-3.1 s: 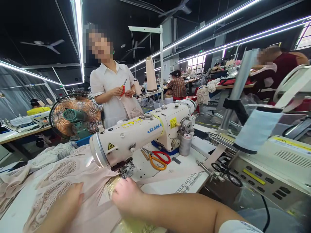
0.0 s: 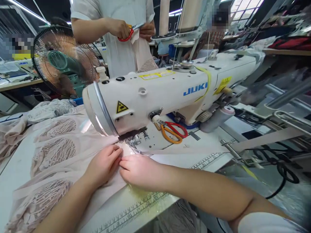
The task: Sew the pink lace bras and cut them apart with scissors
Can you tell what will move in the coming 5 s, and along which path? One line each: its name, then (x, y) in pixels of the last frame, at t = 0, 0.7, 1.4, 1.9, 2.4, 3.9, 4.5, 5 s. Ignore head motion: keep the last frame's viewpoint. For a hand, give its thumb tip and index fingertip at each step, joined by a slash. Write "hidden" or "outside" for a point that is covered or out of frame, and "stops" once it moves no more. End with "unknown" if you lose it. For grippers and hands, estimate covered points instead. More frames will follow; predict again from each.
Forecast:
pink lace bra: (61, 173) (62, 180) (64, 181) (64, 178) (68, 179) (75, 144) (70, 153) (66, 146)
pink lace bra: (177, 221) (177, 221) (177, 221) (177, 221) (177, 221) (177, 221) (167, 232) outside
left hand: (119, 158)/(123, 155) (123, 159)/(126, 152) (127, 162)/(128, 151) (125, 157)/(127, 148) (126, 174)/(132, 165) (61, 193)/(60, 179) outside/(10, 216) outside
right hand: (126, 173)/(127, 174) (137, 181)/(141, 185) (144, 184)/(148, 183) (143, 186)/(146, 179) (143, 183)/(143, 177) outside/(140, 224) (175, 208)/(173, 201) (200, 225)/(197, 228)

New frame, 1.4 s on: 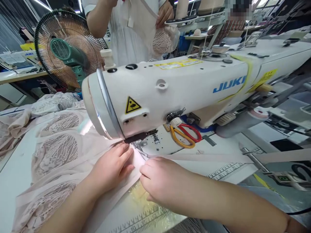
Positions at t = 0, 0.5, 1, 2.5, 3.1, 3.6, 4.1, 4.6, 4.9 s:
pink lace bra: (63, 178) (62, 175) (67, 177) (75, 139) (68, 150) (64, 141) stops
pink lace bra: (185, 231) (185, 231) (185, 231) (185, 231) (171, 228) outside outside (81, 206) (63, 217)
left hand: (130, 163)/(131, 150) (129, 157)/(131, 147) (130, 177)/(136, 166) (60, 191)/(59, 175) outside/(1, 217) outside outside unknown
right hand: (150, 190)/(154, 189) (148, 192)/(152, 184) (148, 188)/(148, 181) outside (179, 211)/(176, 204) outside (172, 224)/(163, 202) (133, 161)/(132, 165) (143, 176)/(143, 175)

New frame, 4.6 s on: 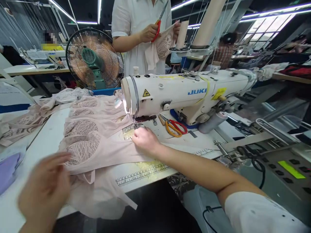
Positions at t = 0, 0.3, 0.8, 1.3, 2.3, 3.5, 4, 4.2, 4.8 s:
pink lace bra: (97, 165) (87, 166) (91, 154) (88, 153) (99, 141) (94, 149) (87, 163) (79, 171) (86, 149)
right hand: (137, 140)/(136, 143) (144, 150)/(143, 151) (148, 156)/(144, 152) (146, 160)/(142, 153) (143, 156)/(141, 157) (134, 168)/(133, 165) (108, 209)/(108, 204) (136, 216)/(133, 218) (136, 165)/(131, 158)

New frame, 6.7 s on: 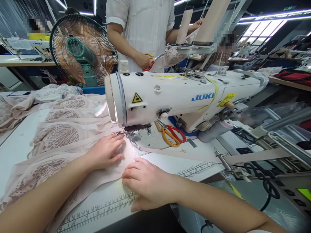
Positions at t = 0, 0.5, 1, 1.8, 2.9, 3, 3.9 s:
pink lace bra: (61, 156) (64, 154) (63, 154) (68, 153) (69, 151) (69, 151) hidden
left hand: (123, 155)/(124, 142) (124, 156)/(127, 143) (126, 152)/(125, 141) (126, 150)/(126, 141) (127, 157)/(131, 153) (125, 154)/(129, 152) unknown
right hand: (130, 206)/(125, 186) (132, 205)/(128, 184) (133, 195)/(129, 176) (132, 189)/(132, 176) (135, 173)/(137, 169) (135, 172)/(137, 169) (136, 170)/(137, 171)

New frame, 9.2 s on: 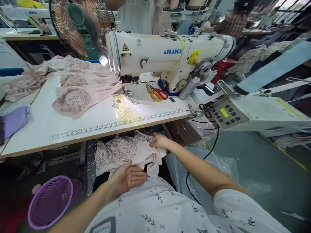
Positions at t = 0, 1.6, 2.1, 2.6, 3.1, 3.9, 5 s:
pink lace bra: (129, 152) (90, 113) (88, 107) (86, 107) (85, 106) (86, 102) (87, 99)
stack of pink lace bras: (124, 159) (135, 144) stops
right hand: (149, 142)/(149, 138) (113, 101)/(111, 100) (117, 101)/(117, 104) (132, 118)/(128, 113) (131, 117)/(128, 112) (126, 117)/(125, 110) (128, 113)/(127, 111)

